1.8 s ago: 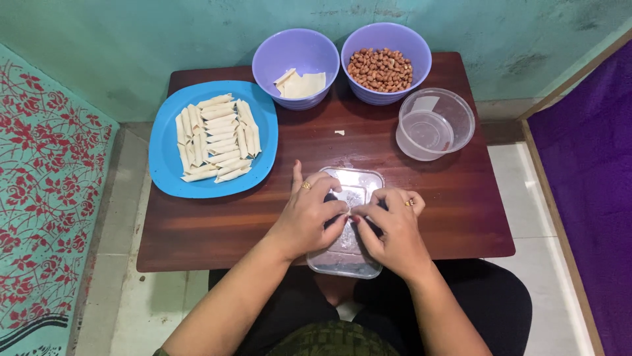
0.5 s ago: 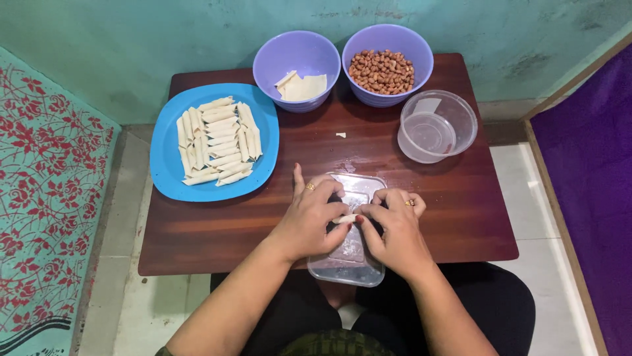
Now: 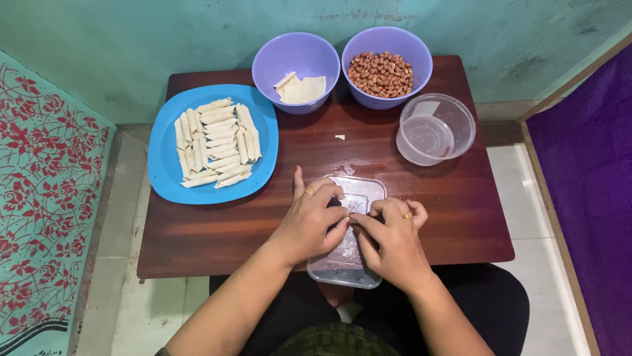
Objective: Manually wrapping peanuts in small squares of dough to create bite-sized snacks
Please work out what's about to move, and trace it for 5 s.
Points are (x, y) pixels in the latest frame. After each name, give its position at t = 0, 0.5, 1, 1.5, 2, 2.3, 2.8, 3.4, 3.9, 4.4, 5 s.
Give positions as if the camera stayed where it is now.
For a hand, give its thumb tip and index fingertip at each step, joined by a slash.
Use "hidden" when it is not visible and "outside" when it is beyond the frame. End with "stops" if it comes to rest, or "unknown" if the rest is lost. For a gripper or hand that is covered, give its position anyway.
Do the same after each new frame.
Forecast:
rolled dough snack: (349, 219) (353, 212) (352, 206) (358, 211) (353, 228) (351, 225) (355, 218) (354, 212) (357, 230) (353, 223) (361, 221)
left hand: (347, 221)/(343, 217) (349, 217)/(347, 214) (350, 215)/(349, 206) (352, 218)/(348, 211) (353, 239)/(350, 230) (352, 231)/(350, 231) (351, 226)/(351, 221) (350, 220)/(350, 209) (351, 231)/(347, 230) (348, 227)/(347, 224) (350, 225)/(351, 219)
right hand: (359, 231)/(354, 223) (367, 222)/(360, 209) (373, 226)/(359, 205) (382, 232)/(370, 204) (361, 256)/(357, 228) (364, 246)/(361, 215) (363, 243)/(361, 218) (360, 236)/(359, 214) (370, 255)/(357, 233) (369, 241)/(357, 223) (377, 245)/(375, 210)

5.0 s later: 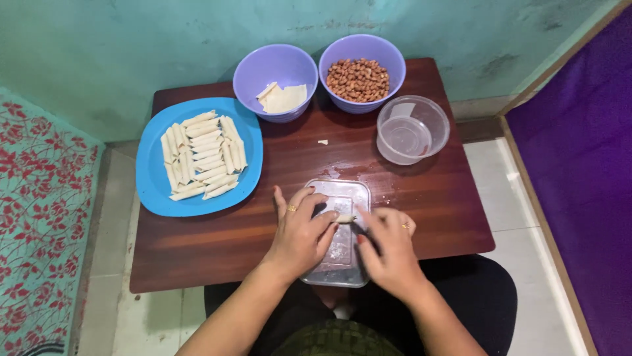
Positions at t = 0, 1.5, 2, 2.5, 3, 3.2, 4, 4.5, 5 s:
rolled dough snack: (345, 219) (340, 206) (335, 227) (331, 217) (332, 229) (330, 230) (331, 212) (335, 229) (334, 218)
left hand: (334, 224)/(334, 218) (334, 212)/(336, 210) (331, 235)/(330, 228) (325, 227)/(327, 219) (329, 234)/(327, 232) (329, 234)/(326, 228) (329, 224)/(328, 212) (331, 233)/(329, 228) (331, 221)/(327, 222)
right hand: (362, 240)/(357, 208) (355, 221)/(348, 208) (344, 240)/(340, 229) (343, 232)/(339, 217) (346, 246)/(338, 229) (343, 246)/(336, 228) (339, 238)/(337, 215) (347, 247)/(340, 228) (341, 243)/(337, 220)

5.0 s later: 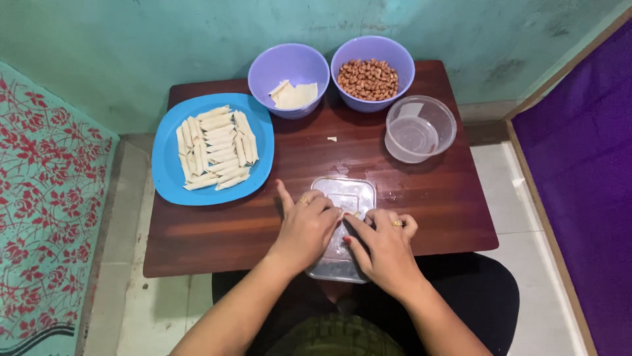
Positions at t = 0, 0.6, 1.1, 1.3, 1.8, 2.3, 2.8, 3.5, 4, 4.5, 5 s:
rolled dough snack: (343, 216) (343, 229) (342, 216) (343, 216) (349, 212) (218, 128) (221, 128) hidden hidden hidden hidden
left hand: (340, 218)/(336, 219) (342, 230)/(338, 230) (339, 221)/(336, 220) (340, 221)/(336, 221) (344, 220)/(339, 214) (214, 134)/(216, 130) (223, 135)/(223, 129) (220, 130)/(223, 130) (296, 104)/(303, 82) (286, 118)/(292, 101) (290, 123)/(287, 103)
right hand: (349, 240)/(346, 217) (355, 240)/(346, 229) (351, 239)/(346, 219) (351, 237)/(346, 215) (361, 221)/(358, 208) (368, 219)/(365, 213) (371, 218)/(369, 214) (367, 219)/(366, 217) (367, 224)/(366, 222) (364, 218)/(366, 221) (364, 218)/(365, 223)

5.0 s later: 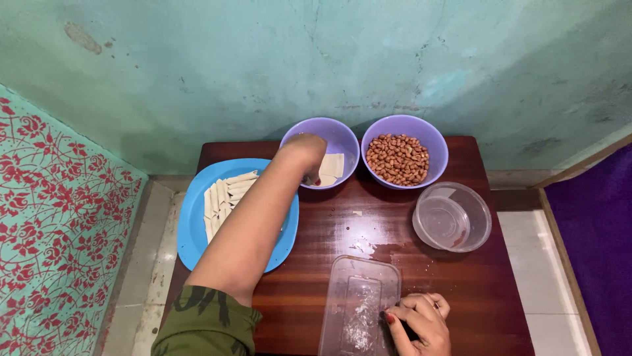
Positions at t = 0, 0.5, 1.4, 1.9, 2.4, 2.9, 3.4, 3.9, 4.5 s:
flat dough square: hidden (319, 165) (331, 164) (339, 194) (362, 327) (360, 333) stops
left hand: (314, 189)/(313, 166) (315, 160)/(317, 147) (321, 181)/(319, 167) (322, 185)/(331, 188) (362, 312)/(365, 306) (350, 344)/(344, 335) outside/(352, 347) stops
right hand: (386, 314)/(387, 317) (387, 315)/(387, 315) (390, 313)/(388, 315) (391, 314)/(389, 316) (392, 316)/(390, 311) outside/(368, 327) (372, 355)/(360, 322) (372, 320)/(361, 292) (370, 346)/(351, 318)

